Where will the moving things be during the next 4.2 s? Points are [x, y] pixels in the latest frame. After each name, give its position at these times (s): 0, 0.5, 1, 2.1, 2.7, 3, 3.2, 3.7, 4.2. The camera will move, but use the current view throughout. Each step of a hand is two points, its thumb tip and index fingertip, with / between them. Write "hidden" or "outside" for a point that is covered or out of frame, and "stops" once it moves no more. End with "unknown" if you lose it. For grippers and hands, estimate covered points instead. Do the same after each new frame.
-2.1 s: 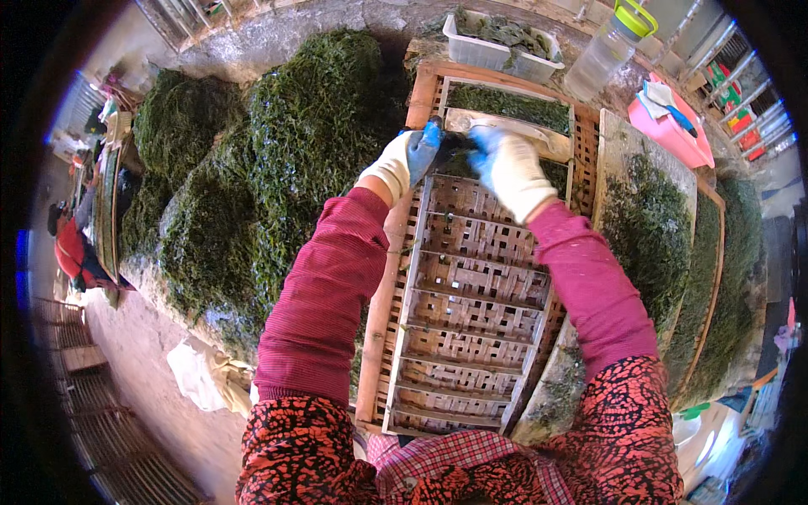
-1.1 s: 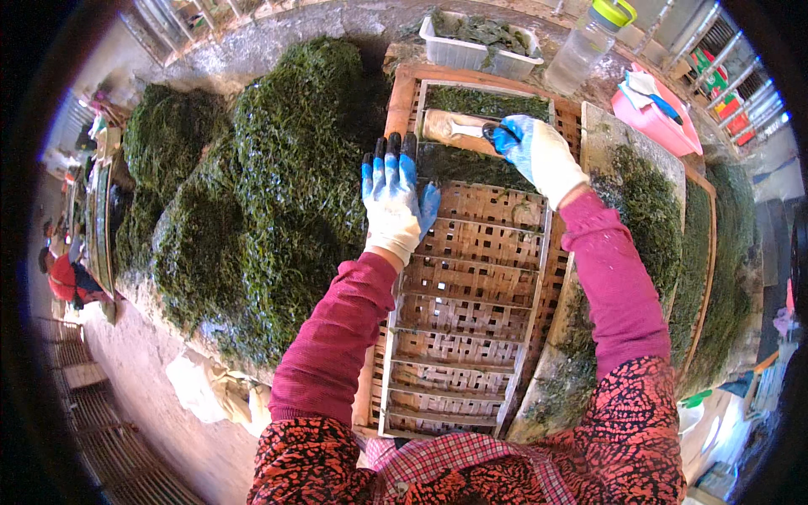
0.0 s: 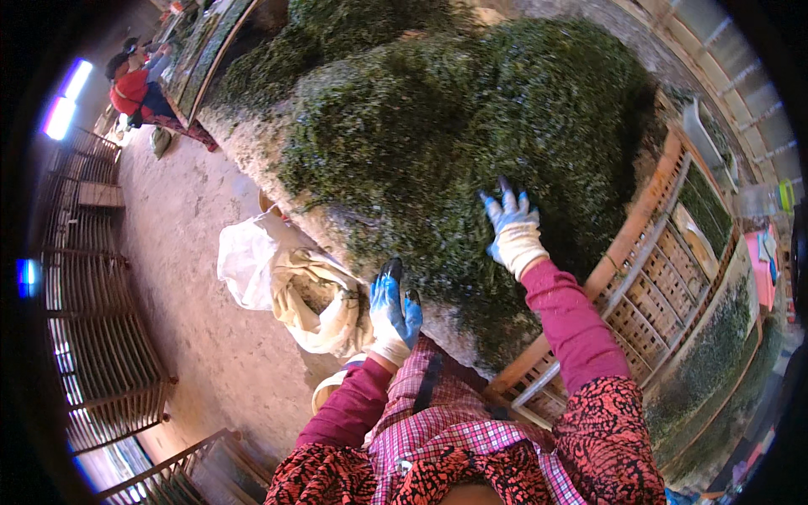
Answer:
bundle of green seaweed: [499, 189] [564, 139] [548, 121] [556, 187] [650, 73] hidden [538, 161] [604, 267] [702, 268]
left hand: [412, 297]/[397, 265] [387, 260]/[391, 240] [419, 106]/[445, 82] [543, 68]/[574, 97] unknown
right hand: [492, 246]/[488, 195] [614, 127]/[608, 105] [572, 115]/[570, 64] [541, 224]/[552, 213] [489, 205]/[498, 177] [500, 261]/[507, 244] [596, 238]/[601, 237] [598, 320]/[576, 264] [717, 292]/[713, 293]

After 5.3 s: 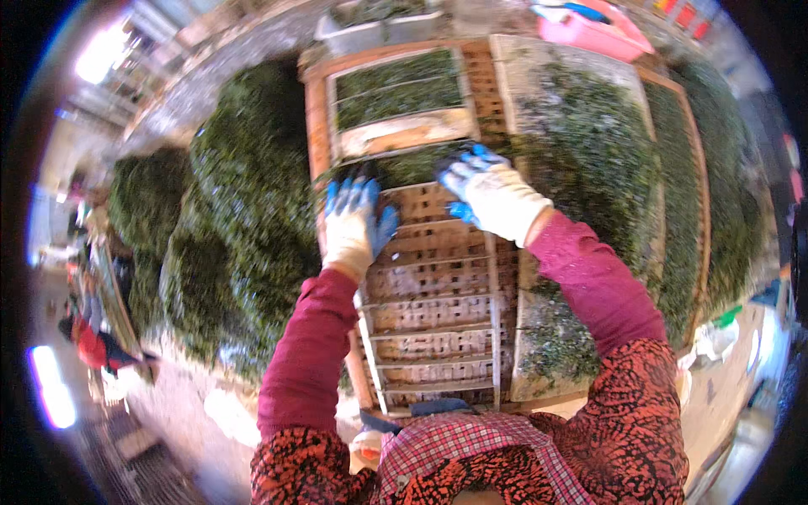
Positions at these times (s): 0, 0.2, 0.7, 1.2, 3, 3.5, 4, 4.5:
bundle of green seaweed: [407, 168] [412, 167] [410, 167] [415, 164] [409, 167] [412, 165] [405, 169] [388, 170]
small clump of green seaweed: hidden hidden [608, 100] [668, 58] hidden hidden hidden hidden
left hand: [387, 212]/[370, 183] [379, 213]/[362, 186] [380, 209]/[365, 182] [382, 208]/[365, 183] [385, 197]/[381, 172] [391, 191]/[385, 182] [295, 207]/[309, 191] [375, 206]/[368, 187]
right hand: [459, 200]/[449, 174] [509, 158]/[503, 140] [616, 111]/[619, 91] [676, 46]/[675, 34] [459, 180]/[451, 159] [459, 184]/[446, 153] [375, 194]/[362, 184] [425, 185]/[409, 169]

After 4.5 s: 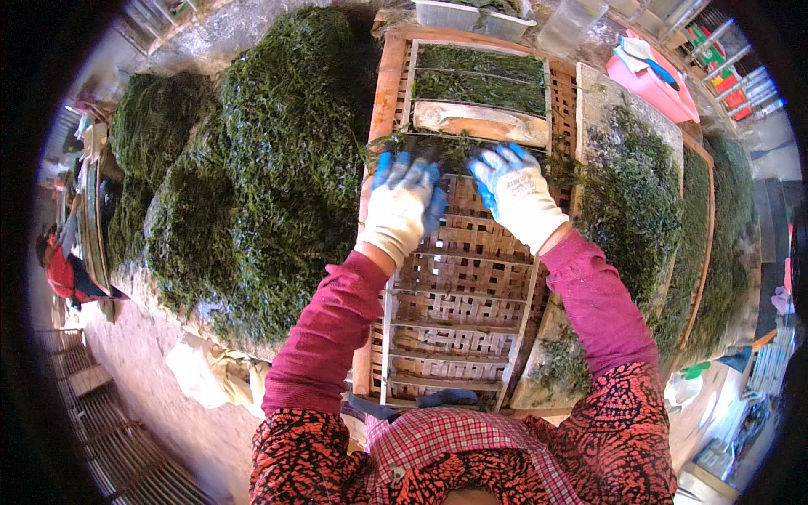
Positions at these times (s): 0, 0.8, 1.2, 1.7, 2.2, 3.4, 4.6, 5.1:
wooden press block with handle: [480, 124] [480, 124] [480, 124] [480, 124] [480, 124] [452, 144] [464, 164] [464, 164]
bundle of green seaweed: [457, 155] [462, 156] [443, 155] [398, 156] [423, 153] [433, 147] stops
bundle of green seaweed: hidden hidden hidden hidden hidden hidden [286, 230] [152, 132]
left hand: [434, 187]/[430, 165] [533, 218]/[519, 178] [510, 201]/[501, 181] [458, 193]/[452, 176] [474, 196]/[463, 172] [438, 190]/[404, 145] [241, 351]/[225, 334] [215, 304]/[217, 284]
right hand: [489, 181]/[477, 160] [552, 177]/[557, 154] [484, 159]/[481, 141] [401, 150]/[396, 110] [449, 150]/[439, 130] [476, 142]/[494, 143] [291, 233]/[291, 199] [148, 131]/[152, 115]

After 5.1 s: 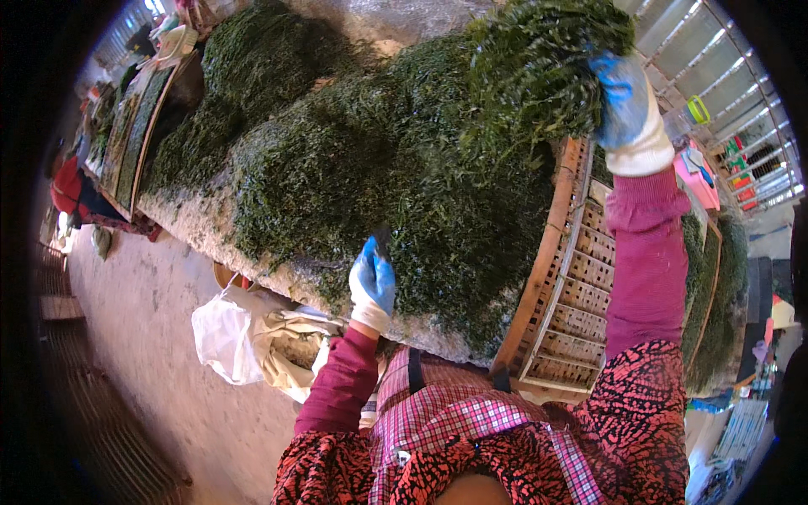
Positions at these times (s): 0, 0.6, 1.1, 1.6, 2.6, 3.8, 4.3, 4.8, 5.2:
bundle of green seaweed: [540, 73] [424, 224] [471, 192] [450, 175] [462, 205] [520, 295] [601, 275] [597, 213] [601, 226]
left hand: [376, 254]/[377, 235] [435, 176]/[459, 157] [446, 189]/[465, 199] [425, 112]/[447, 120] [434, 175]/[452, 182] [494, 276]/[494, 269] [574, 283]/[583, 276] [572, 187]/[565, 190] [584, 245]/[586, 218]
right hand: [557, 75]/[542, 62] [463, 186]/[404, 154] [497, 171]/[484, 153] [465, 271]/[465, 246] [484, 249]/[493, 230] [538, 226]/[513, 196] [628, 292]/[608, 275] [620, 229]/[620, 221] [623, 238]/[626, 234]

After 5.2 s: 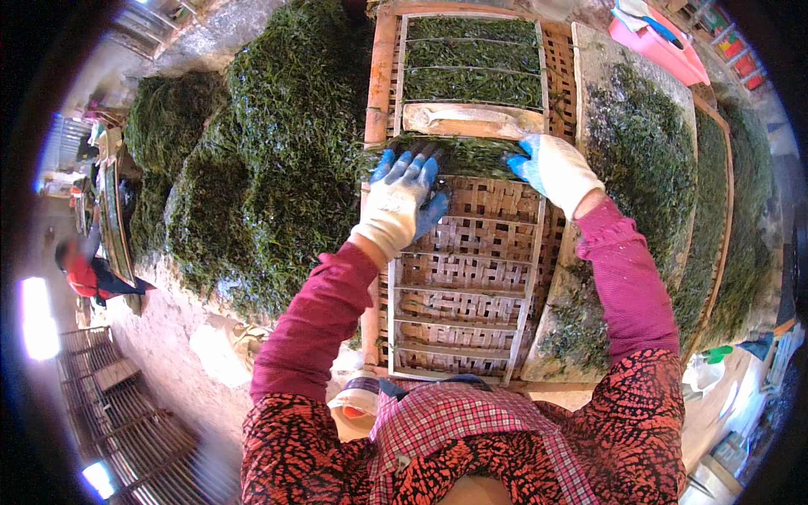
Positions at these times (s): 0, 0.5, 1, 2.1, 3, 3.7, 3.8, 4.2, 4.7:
bundle of green seaweed: [462, 158] [476, 159] [469, 157] [476, 155] [482, 156] [439, 164] [443, 161] [470, 157] [479, 158]
small clump of green seaweed: hidden hidden hidden [688, 168] [745, 133] [438, 120] [434, 141] hidden hidden
left hand: [437, 195]/[429, 156] [443, 194]/[433, 162] [440, 194]/[430, 161] [434, 190]/[426, 160] [439, 189]/[432, 158] [412, 211]/[401, 180] [432, 202]/[421, 173] [426, 182]/[420, 163] [445, 193]/[438, 165]
right hand: [511, 163]/[525, 152] [542, 167]/[535, 140] [528, 195]/[504, 153] [687, 180]/[694, 160] [765, 134]/[767, 118] [459, 102]/[455, 78] [446, 134]/[442, 115] [536, 166]/[525, 143] [531, 197]/[523, 161]

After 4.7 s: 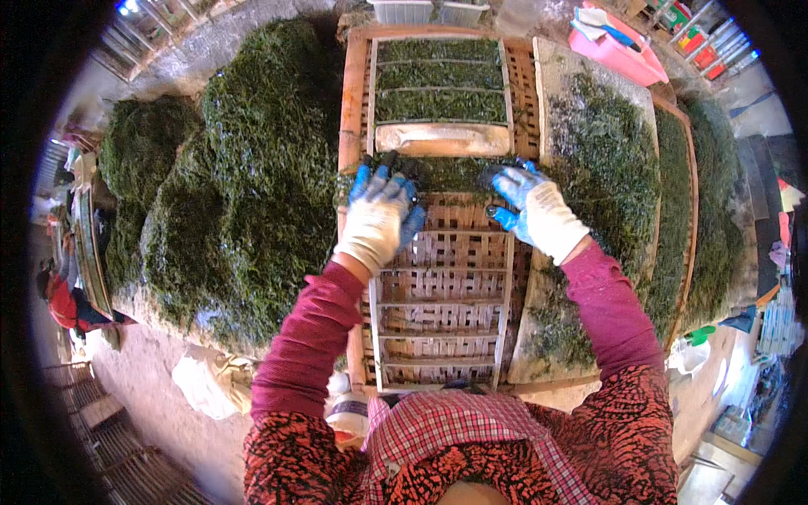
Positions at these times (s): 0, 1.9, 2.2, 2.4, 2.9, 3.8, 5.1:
wooden press block with handle: [442, 139] [442, 139] [442, 139] [442, 139] [442, 139] [442, 139] [426, 168]
bundle of green seaweed: [448, 174] [452, 171] [426, 172] [376, 181] [435, 178] [429, 172] [427, 133]
left hand: [417, 211]/[408, 184] [498, 225]/[490, 200] [452, 211]/[435, 187] [438, 217]/[411, 190] [442, 222]/[437, 211] [438, 203]/[422, 194] [384, 206]/[349, 180]
right hand: [500, 207]/[490, 174] [392, 186]/[380, 173] [469, 173]/[462, 153] [415, 168]/[403, 146] [367, 206]/[360, 194] [454, 179]/[442, 162] [432, 165]/[440, 142]

